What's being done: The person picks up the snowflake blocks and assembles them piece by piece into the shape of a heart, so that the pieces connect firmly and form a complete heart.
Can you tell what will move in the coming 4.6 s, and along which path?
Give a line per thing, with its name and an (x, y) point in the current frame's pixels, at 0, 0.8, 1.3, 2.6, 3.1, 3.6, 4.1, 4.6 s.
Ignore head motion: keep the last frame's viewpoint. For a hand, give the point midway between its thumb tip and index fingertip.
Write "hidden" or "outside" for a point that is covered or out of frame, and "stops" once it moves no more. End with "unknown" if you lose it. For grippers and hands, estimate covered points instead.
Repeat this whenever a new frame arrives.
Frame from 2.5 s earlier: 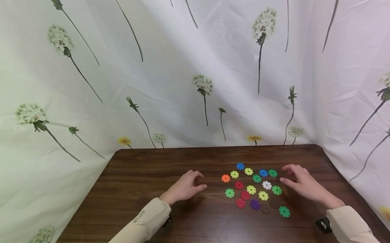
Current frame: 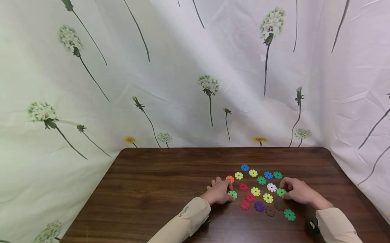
light green snowflake block: (233, 194) (229, 191) (216, 178) (211, 159) (213, 159) (216, 160) stops
light green snowflake block: (281, 192) (281, 192) (279, 189) (239, 159) (229, 160) (226, 161) stops
left hand: (225, 196) (221, 191) (209, 178) (203, 159) (206, 159) (209, 161) stops
right hand: (273, 191) (273, 192) (271, 189) (232, 158) (224, 158) (221, 159) stops

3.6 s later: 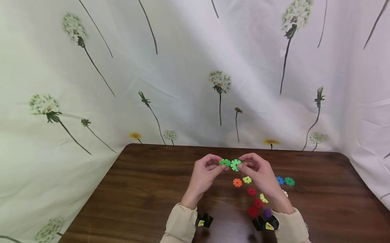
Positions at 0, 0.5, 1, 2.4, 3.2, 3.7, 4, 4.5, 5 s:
light green snowflake block: (225, 163) (226, 164) (226, 163) (227, 163) (213, 154) (216, 155) stops
light green snowflake block: (236, 165) (235, 166) (235, 164) (235, 164) (222, 155) (224, 157) stops
left hand: (217, 164) (218, 164) (218, 163) (220, 164) (206, 155) (208, 158) stops
right hand: (231, 163) (229, 162) (229, 163) (230, 161) (276, 160) (282, 176) (282, 178) stops

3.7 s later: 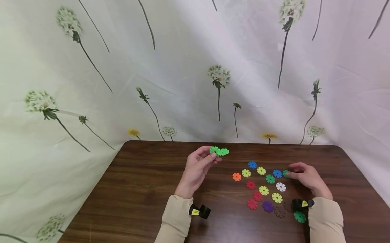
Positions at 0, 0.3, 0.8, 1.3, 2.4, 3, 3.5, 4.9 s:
light green snowflake block: (215, 151) (215, 150) (216, 150) (217, 151) (224, 158) (228, 160) (230, 162) (229, 164)
light green snowflake block: (224, 152) (224, 152) (225, 153) (225, 154) (225, 167) (229, 170) (231, 171) (231, 174)
dark green snowflake block: (286, 173) (287, 173) (287, 174) (289, 173) (262, 152) (242, 158) (240, 159) (237, 161)
left hand: (208, 153) (208, 153) (209, 154) (210, 154) (214, 155) (219, 158) (221, 159) (221, 163)
right hand: (280, 170) (280, 171) (281, 173) (281, 173) (254, 153) (235, 158) (233, 159) (228, 164)

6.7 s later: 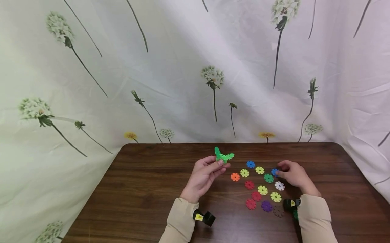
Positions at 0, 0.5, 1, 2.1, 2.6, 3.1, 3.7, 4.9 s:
blue snowflake block: (275, 172) (275, 173) (275, 173) (267, 155) (253, 155) (245, 157) (244, 158) (240, 158)
right hand: (269, 169) (269, 172) (269, 173) (257, 155) (247, 154) (238, 156) (237, 156) (233, 157)

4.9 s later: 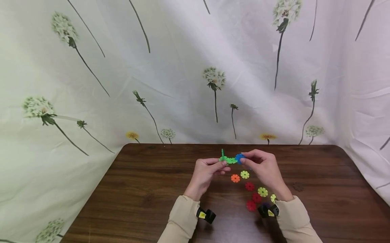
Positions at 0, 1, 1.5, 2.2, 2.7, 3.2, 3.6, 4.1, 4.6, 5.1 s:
light green snowflake block: (225, 160) (222, 161) (224, 162) (222, 166) (223, 169) stops
dark green snowflake block: (222, 154) (219, 156) (220, 158) (218, 159) (215, 160) stops
blue snowflake block: (240, 159) (235, 157) (237, 156) (234, 157) stops
dark green snowflake block: (268, 180) (268, 180) (268, 180) (268, 180) (269, 180) (269, 179) (263, 161) (246, 163) (241, 163) (240, 163)
right hand: (234, 158) (229, 157) (230, 156) (256, 165) (261, 179) (261, 177) (255, 162) (238, 165) (233, 166) (231, 166)

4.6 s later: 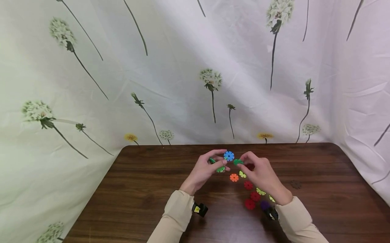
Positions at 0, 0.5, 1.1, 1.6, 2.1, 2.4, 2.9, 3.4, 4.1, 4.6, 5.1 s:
dark green snowflake block: (238, 162) (237, 162) (236, 160) (235, 160) (235, 161) (232, 161) stops
yellow snowflake block: (258, 171) (258, 171) (258, 171) (258, 171) (258, 171) (258, 171) (258, 171) (258, 171) (260, 171) (260, 168) (253, 161)
right hand: (231, 166) (229, 166) (229, 164) (227, 164) (226, 164) (234, 161) (251, 158) (251, 171) (253, 171) (253, 167) (246, 160)

